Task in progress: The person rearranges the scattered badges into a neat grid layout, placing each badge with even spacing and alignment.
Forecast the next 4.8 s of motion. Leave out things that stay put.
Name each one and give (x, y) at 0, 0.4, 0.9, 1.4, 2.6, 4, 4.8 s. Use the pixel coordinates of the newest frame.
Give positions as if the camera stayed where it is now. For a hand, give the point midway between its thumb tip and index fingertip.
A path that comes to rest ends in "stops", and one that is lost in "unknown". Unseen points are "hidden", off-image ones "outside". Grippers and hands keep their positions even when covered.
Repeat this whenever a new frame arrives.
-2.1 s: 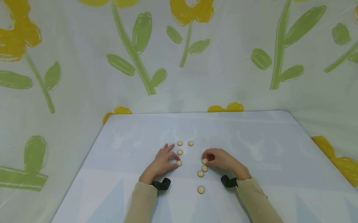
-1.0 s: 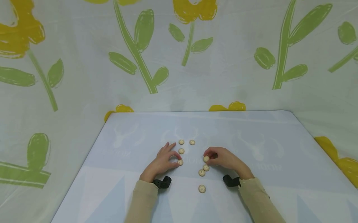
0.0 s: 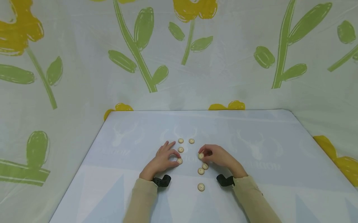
round cream badge: (201, 156) (199, 154) (198, 152) (199, 150) (197, 150) (192, 150) (192, 150)
right hand: (200, 158) (198, 156) (197, 153) (198, 151) (196, 151) (192, 150) (191, 151)

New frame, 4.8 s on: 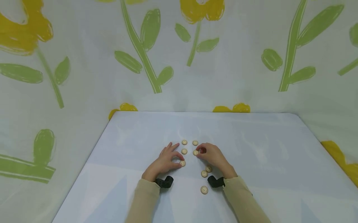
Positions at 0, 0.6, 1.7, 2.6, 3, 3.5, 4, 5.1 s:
right hand: (195, 154) (196, 154) (196, 153) (196, 154) (196, 154) (197, 151) (202, 146) (204, 158)

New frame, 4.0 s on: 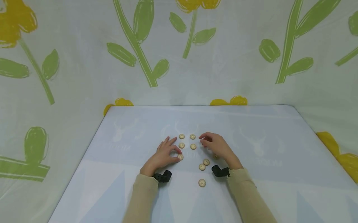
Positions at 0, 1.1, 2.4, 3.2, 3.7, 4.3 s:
right hand: (199, 141) (201, 153) (202, 170) stops

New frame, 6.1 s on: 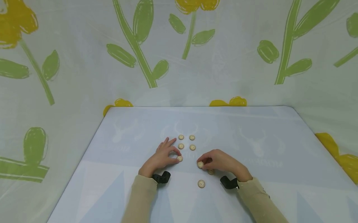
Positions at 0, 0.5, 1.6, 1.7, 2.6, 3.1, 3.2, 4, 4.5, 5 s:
round cream badge: (200, 164) (198, 161) (194, 158) stops
right hand: (199, 167) (197, 164) (192, 160) stops

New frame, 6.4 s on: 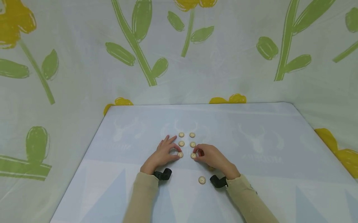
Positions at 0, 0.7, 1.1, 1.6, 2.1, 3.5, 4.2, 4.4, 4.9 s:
round cream badge: (202, 180) (202, 180) (202, 180) (202, 180) (202, 180) (200, 182) (199, 174) (201, 167) (205, 150)
right hand: (193, 158) (199, 148) (199, 158) (199, 170) (198, 180) (199, 185) (198, 177) (199, 170) (204, 152)

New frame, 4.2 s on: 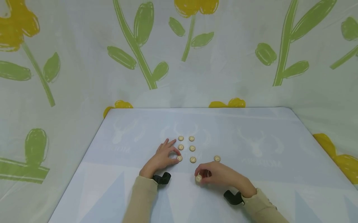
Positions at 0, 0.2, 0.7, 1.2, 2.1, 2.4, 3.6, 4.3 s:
round cream badge: (199, 178) (200, 171) (205, 154) (205, 147) (203, 139) stops
right hand: (197, 181) (198, 173) (203, 156) (204, 149) (202, 140) stops

